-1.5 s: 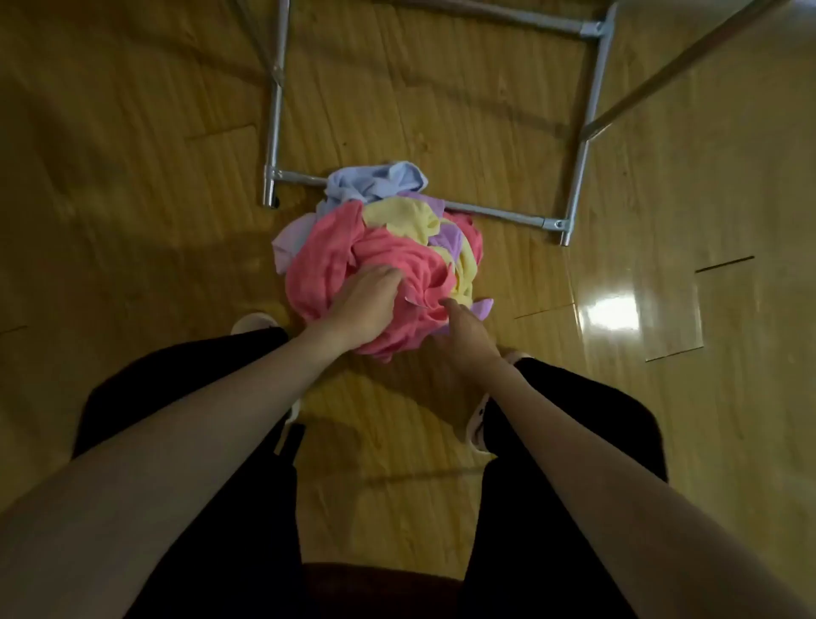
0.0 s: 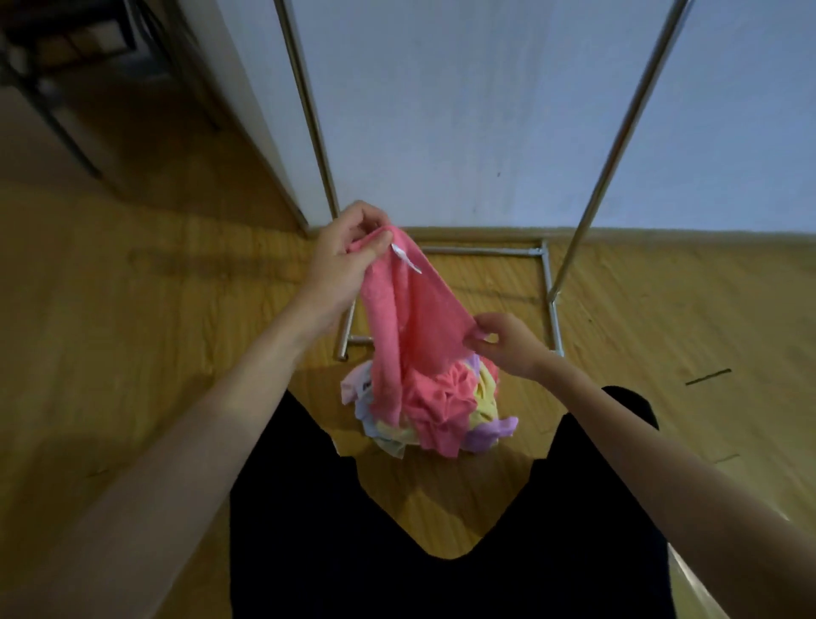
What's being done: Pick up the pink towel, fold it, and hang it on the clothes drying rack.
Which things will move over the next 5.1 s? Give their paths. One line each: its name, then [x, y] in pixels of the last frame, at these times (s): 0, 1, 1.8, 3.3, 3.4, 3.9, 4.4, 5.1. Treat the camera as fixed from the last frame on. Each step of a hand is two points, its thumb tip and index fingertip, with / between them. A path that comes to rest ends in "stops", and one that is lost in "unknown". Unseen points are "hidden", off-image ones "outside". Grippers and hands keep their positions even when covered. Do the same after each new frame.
pink towel: [411, 316] [435, 331] [439, 316] [464, 279] [459, 270] [451, 265] [450, 295] [462, 317]
left hand: [390, 238]/[392, 232] [351, 165]/[373, 150] [432, 212]/[437, 212] [376, 169]/[380, 159] [373, 129]/[375, 114] [358, 104]/[364, 103] [401, 177]/[430, 174] [458, 237]/[459, 240]
right hand: [466, 343]/[479, 343] [513, 195]/[499, 218] [492, 195]/[480, 185] [585, 144]/[558, 130] [597, 125]/[574, 105] [571, 95]/[542, 74] [567, 112]/[539, 101] [539, 120]/[510, 119]

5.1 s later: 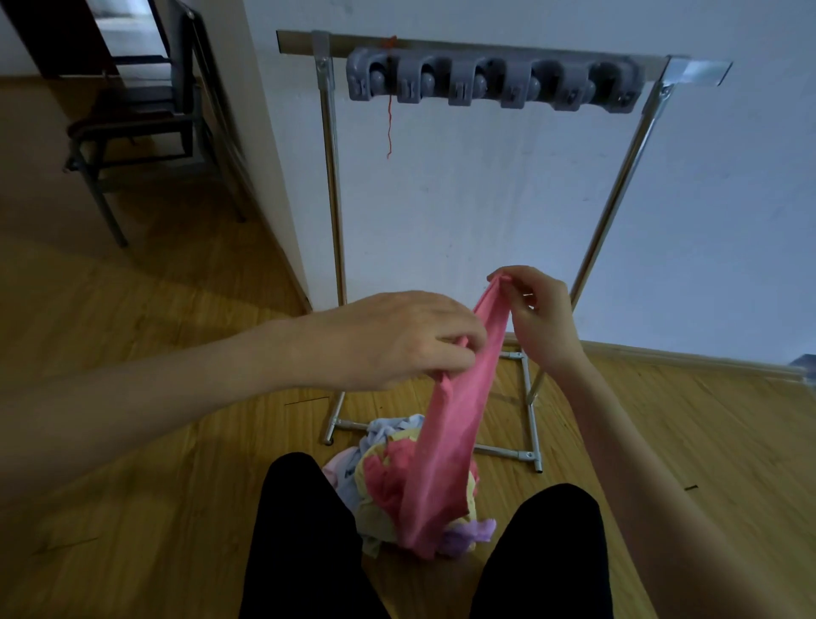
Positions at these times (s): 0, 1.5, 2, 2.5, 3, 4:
pink towel: [450, 419] [444, 376] [439, 320] [460, 328] [420, 363] [516, 306]
left hand: [451, 364]/[453, 366] [487, 257]/[471, 244] [428, 322]/[421, 294] [431, 359]/[430, 359] [455, 339]/[457, 344] [455, 290]/[474, 294]
right hand: [510, 282]/[490, 279] [479, 277]/[480, 251] [476, 222]/[474, 199] [552, 249]/[558, 235] [499, 421]/[502, 400] [573, 307]/[580, 288]

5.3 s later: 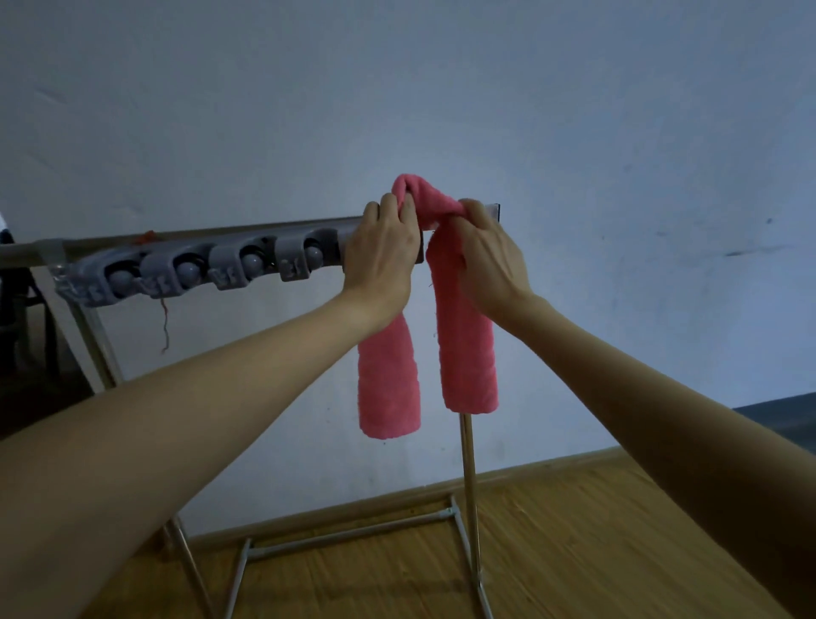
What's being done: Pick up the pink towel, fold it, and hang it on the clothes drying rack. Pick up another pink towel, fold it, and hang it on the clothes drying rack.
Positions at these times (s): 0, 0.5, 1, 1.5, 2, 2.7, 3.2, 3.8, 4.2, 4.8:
pink towel: [440, 274] [414, 333] [404, 373] hidden hidden hidden hidden hidden hidden hidden
left hand: [378, 253]/[397, 190] [381, 319]/[409, 263] [397, 421]/[403, 379] outside/[294, 565] outside outside outside outside outside outside
right hand: [464, 254]/[443, 228] [453, 327]/[427, 291] [435, 359]/[439, 311] outside/[397, 593] outside outside outside outside outside [192, 579]/[192, 556]

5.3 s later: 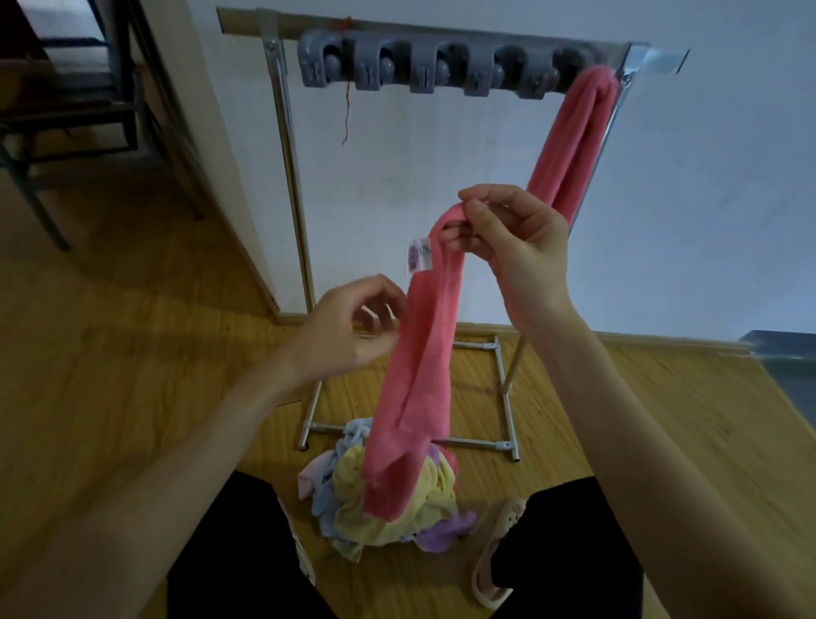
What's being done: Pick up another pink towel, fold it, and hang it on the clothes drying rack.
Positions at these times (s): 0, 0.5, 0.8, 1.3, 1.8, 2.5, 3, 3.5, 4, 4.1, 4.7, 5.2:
pink towel: [416, 370] [420, 352] [414, 387] [394, 390] [382, 400] [392, 390] [411, 377] [424, 387] [424, 410] [426, 411] [422, 403] [416, 393]
left hand: [402, 332]/[406, 311] [379, 297]/[379, 303] [354, 286]/[366, 280] [343, 281]/[345, 280] [348, 286]/[348, 283] [345, 286]/[347, 285] [343, 277]/[331, 282] [407, 339]/[444, 308] [383, 366]/[421, 364] [396, 363]/[417, 364] [425, 313]/[416, 319] [444, 290]/[429, 295]
right hand: [470, 208]/[460, 200] [495, 218]/[489, 214] [480, 321]/[488, 303] [451, 365]/[450, 355] [365, 389]/[386, 376] [455, 357]/[457, 355] [487, 294]/[481, 287] [484, 282]/[468, 271] [465, 303]/[451, 294] [463, 304]/[451, 296] [449, 296]/[446, 293] [453, 296]/[445, 286]

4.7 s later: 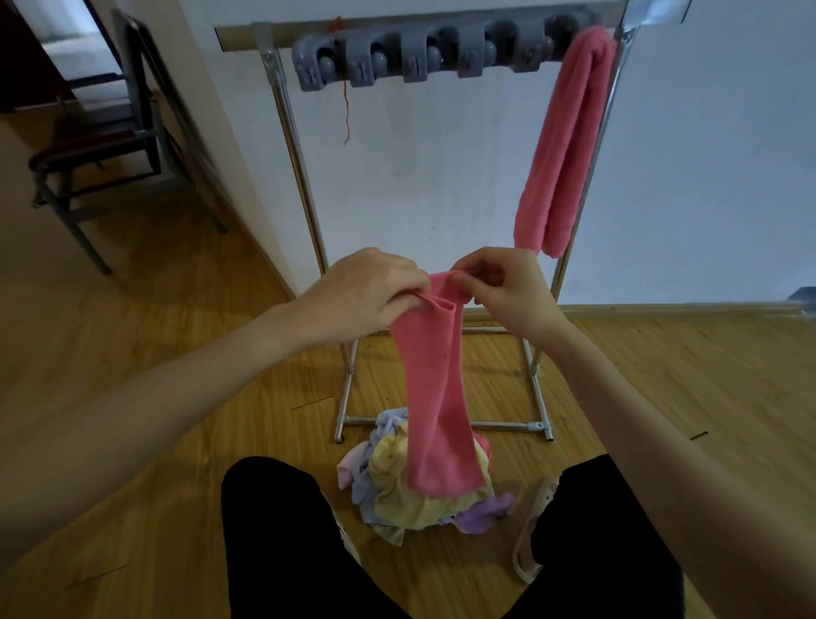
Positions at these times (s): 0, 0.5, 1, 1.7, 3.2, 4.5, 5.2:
pink towel: [437, 383] [430, 374] [439, 372] [445, 323] [453, 367] [595, 60] [556, 108]
left hand: [431, 296]/[425, 303] [448, 272]/[435, 279] [450, 279]/[435, 274] [438, 228]/[406, 189] [484, 332]/[487, 345] [555, 39]/[594, 19] [572, 18]/outside
right hand: [456, 278]/[453, 275] [458, 277]/[451, 269] [470, 270]/[456, 254] [483, 205]/[464, 185] [504, 345]/[473, 343] [690, 71]/[645, 73] [670, 41]/[658, 25]

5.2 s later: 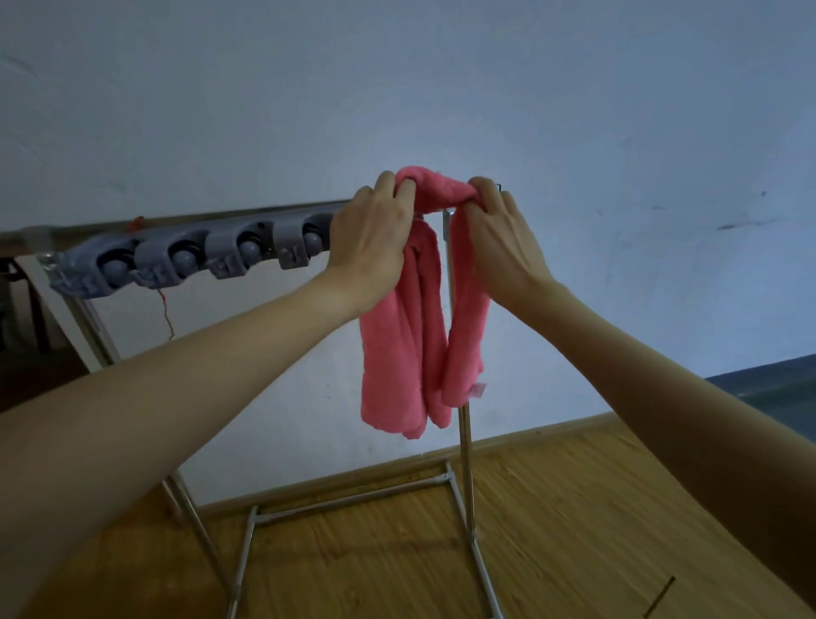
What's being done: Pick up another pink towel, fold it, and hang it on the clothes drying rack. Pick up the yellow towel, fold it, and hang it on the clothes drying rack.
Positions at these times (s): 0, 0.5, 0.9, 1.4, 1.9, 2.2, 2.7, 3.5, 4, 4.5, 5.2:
pink towel: [398, 287] [391, 324] [393, 310] [382, 304] [393, 334] [390, 370] stops
left hand: [377, 218]/[398, 185] [374, 293]/[392, 249] [396, 352]/[365, 323] [379, 386]/[372, 385] [390, 428]/[388, 413] [374, 487]/[371, 462] outside outside outside outside outside
right hand: [482, 232]/[467, 218] [469, 297]/[445, 272] [458, 358]/[485, 308] [468, 383]/[473, 385] [449, 427]/[447, 417] [429, 524]/[424, 496] outside outside outside outside outside

